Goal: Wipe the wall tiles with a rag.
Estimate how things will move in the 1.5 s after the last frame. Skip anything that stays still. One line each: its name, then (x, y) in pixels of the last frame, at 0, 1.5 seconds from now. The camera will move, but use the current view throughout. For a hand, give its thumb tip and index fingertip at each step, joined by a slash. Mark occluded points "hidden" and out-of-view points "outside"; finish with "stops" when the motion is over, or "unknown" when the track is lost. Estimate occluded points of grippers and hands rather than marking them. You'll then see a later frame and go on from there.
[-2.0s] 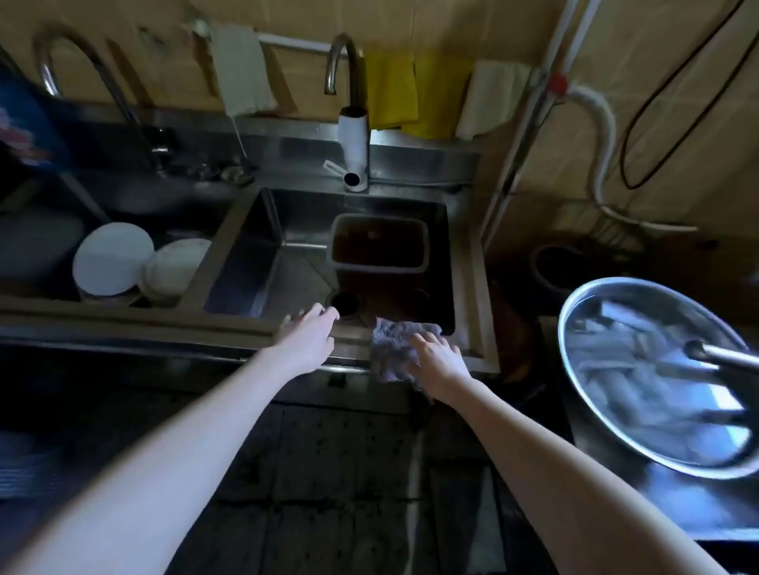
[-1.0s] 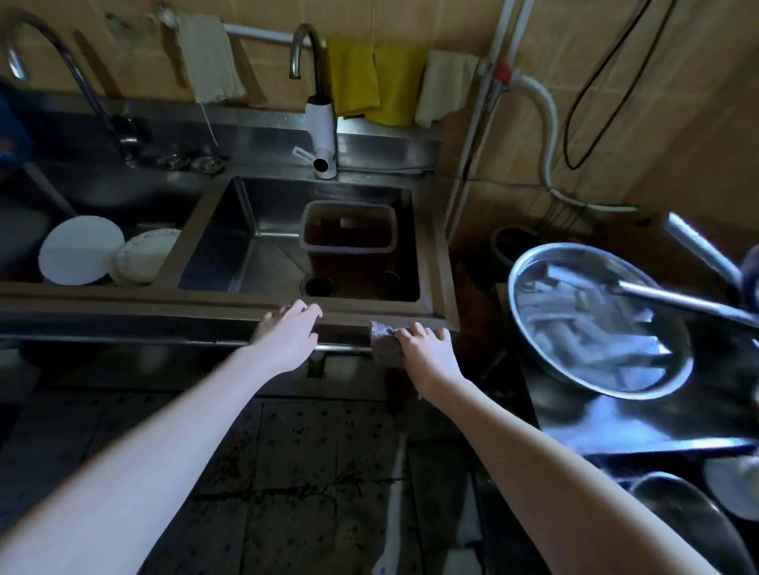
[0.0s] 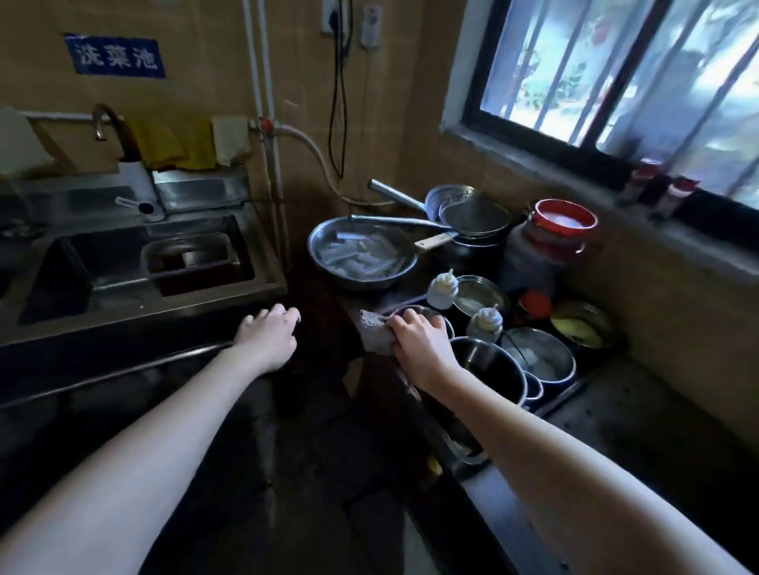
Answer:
gray rag: (378, 333) outside
left hand: (288, 331)/(297, 315) outside
right hand: (398, 342)/(388, 322) outside

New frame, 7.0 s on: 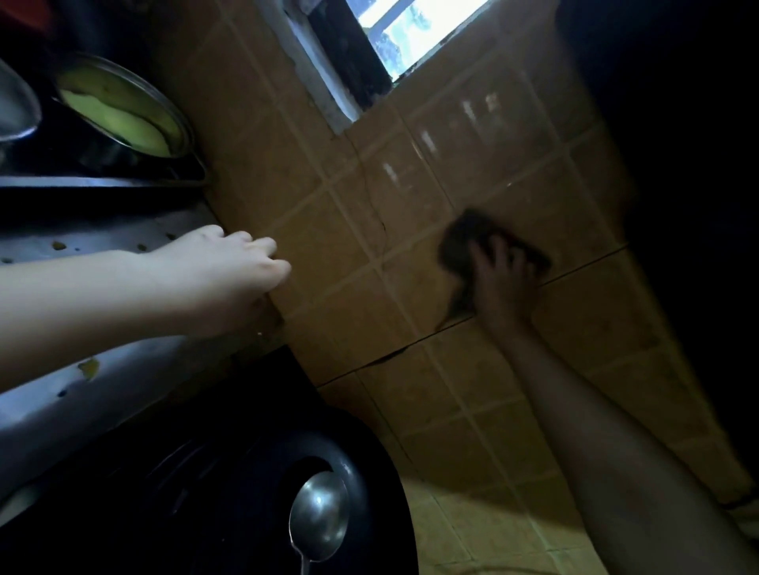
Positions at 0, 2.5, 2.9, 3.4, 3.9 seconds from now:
gray rag: (482, 254) (480, 421) (514, 323) (449, 319) (410, 359)
left hand: (276, 292)/(289, 274) (385, 469)/(392, 449) (324, 409)/(336, 394) (276, 355)/(287, 344) (278, 358)/(290, 346)
right hand: (477, 279)/(475, 247) (493, 439)/(472, 408) (504, 342)/(513, 313) (447, 330)/(442, 307) (426, 404)/(408, 364)

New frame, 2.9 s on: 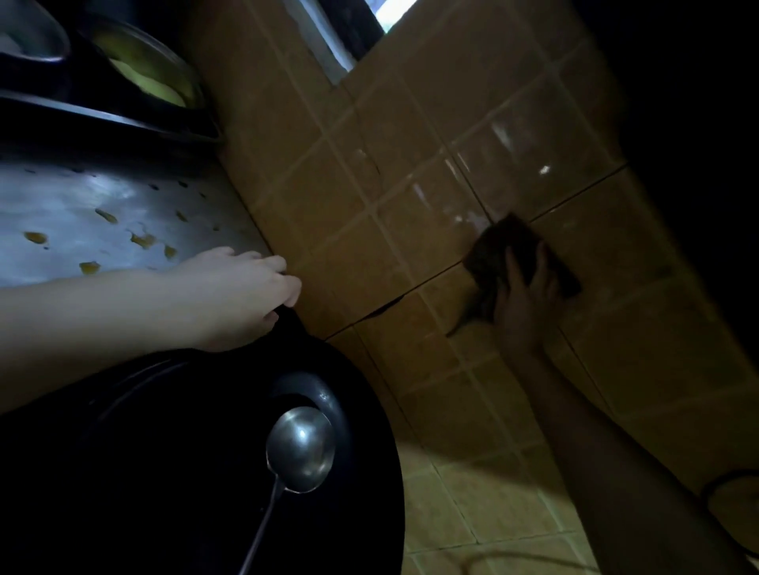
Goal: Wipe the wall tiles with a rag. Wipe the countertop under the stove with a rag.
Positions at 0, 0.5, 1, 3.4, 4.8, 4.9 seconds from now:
gray rag: (510, 263) (443, 263) (405, 310) outside outside outside
left hand: (293, 305)/(308, 295) (249, 250)/(263, 245) (250, 251)/(265, 245) outside outside outside
right hand: (501, 284)/(509, 252) (441, 274)/(437, 251) (421, 354)/(403, 314) outside outside outside

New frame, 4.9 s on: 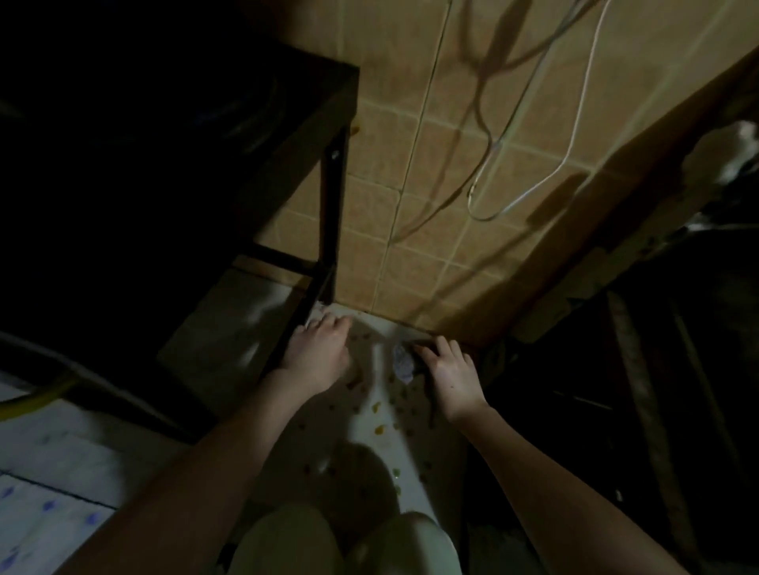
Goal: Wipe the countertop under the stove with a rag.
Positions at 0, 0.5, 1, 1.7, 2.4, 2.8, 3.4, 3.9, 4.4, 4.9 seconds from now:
gray rag: (410, 362) (380, 359) (358, 337) (336, 324) (337, 316) (363, 321) (342, 338) (439, 360) (366, 357) (391, 367)
left hand: (344, 340)/(350, 318) (341, 365)/(345, 348) (334, 360)/(337, 349) (324, 365)/(325, 355) (321, 366)/(323, 357) (325, 369)/(328, 361) (330, 369)/(333, 358) (340, 376)/(344, 369) (323, 380)/(326, 370) (320, 387)/(324, 371)
right hand: (419, 373)/(414, 340) (386, 365)/(384, 344) (371, 339)/(362, 323) (342, 329)/(334, 319) (340, 323)/(335, 311) (368, 329)/(365, 319) (345, 347)/(339, 337) (439, 365)/(439, 360) (367, 367)/(363, 354) (392, 375)/(390, 365)

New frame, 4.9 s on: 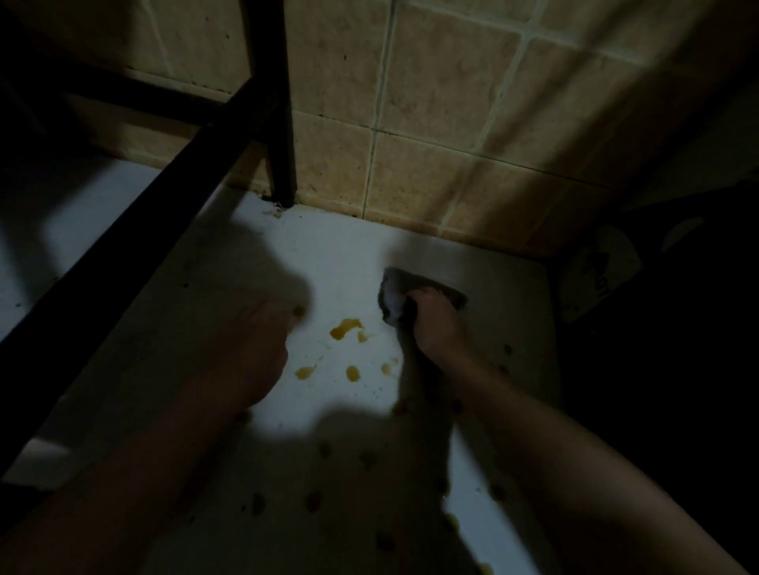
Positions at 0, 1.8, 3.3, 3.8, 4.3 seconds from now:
gray rag: (409, 295) (360, 343) (302, 361) (355, 413) (481, 451)
left hand: (277, 338)/(284, 308) (258, 390)/(265, 368) (194, 469)/(211, 431) (271, 433)/(280, 399) (355, 425)/(352, 407)
right hand: (413, 309)/(406, 293) (371, 364)/(356, 351) (308, 387)/(296, 368) (373, 442)/(344, 422) (488, 468)/(470, 447)

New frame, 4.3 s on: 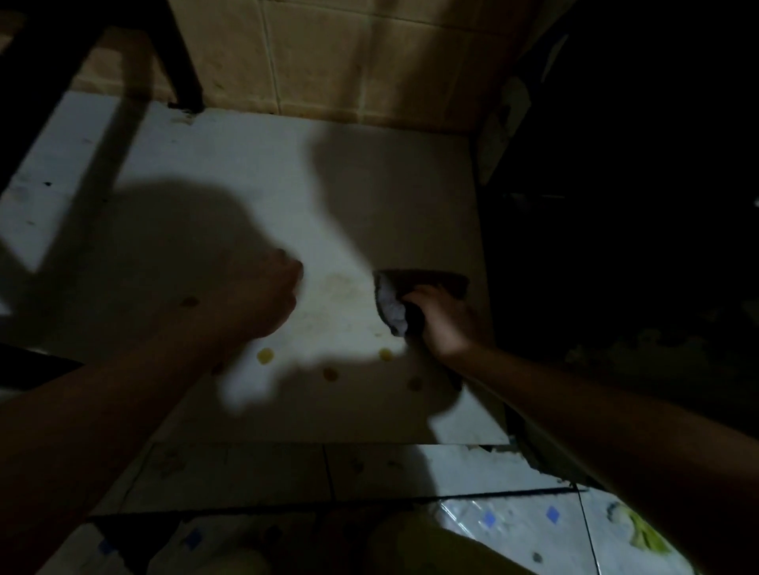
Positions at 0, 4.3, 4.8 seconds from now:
gray rag: (409, 299) (245, 364) (320, 350)
left hand: (289, 288)/(287, 277) (152, 386)/(165, 373) unknown
right hand: (415, 310)/(401, 299) (261, 378)/(246, 371) (329, 365)/(314, 354)

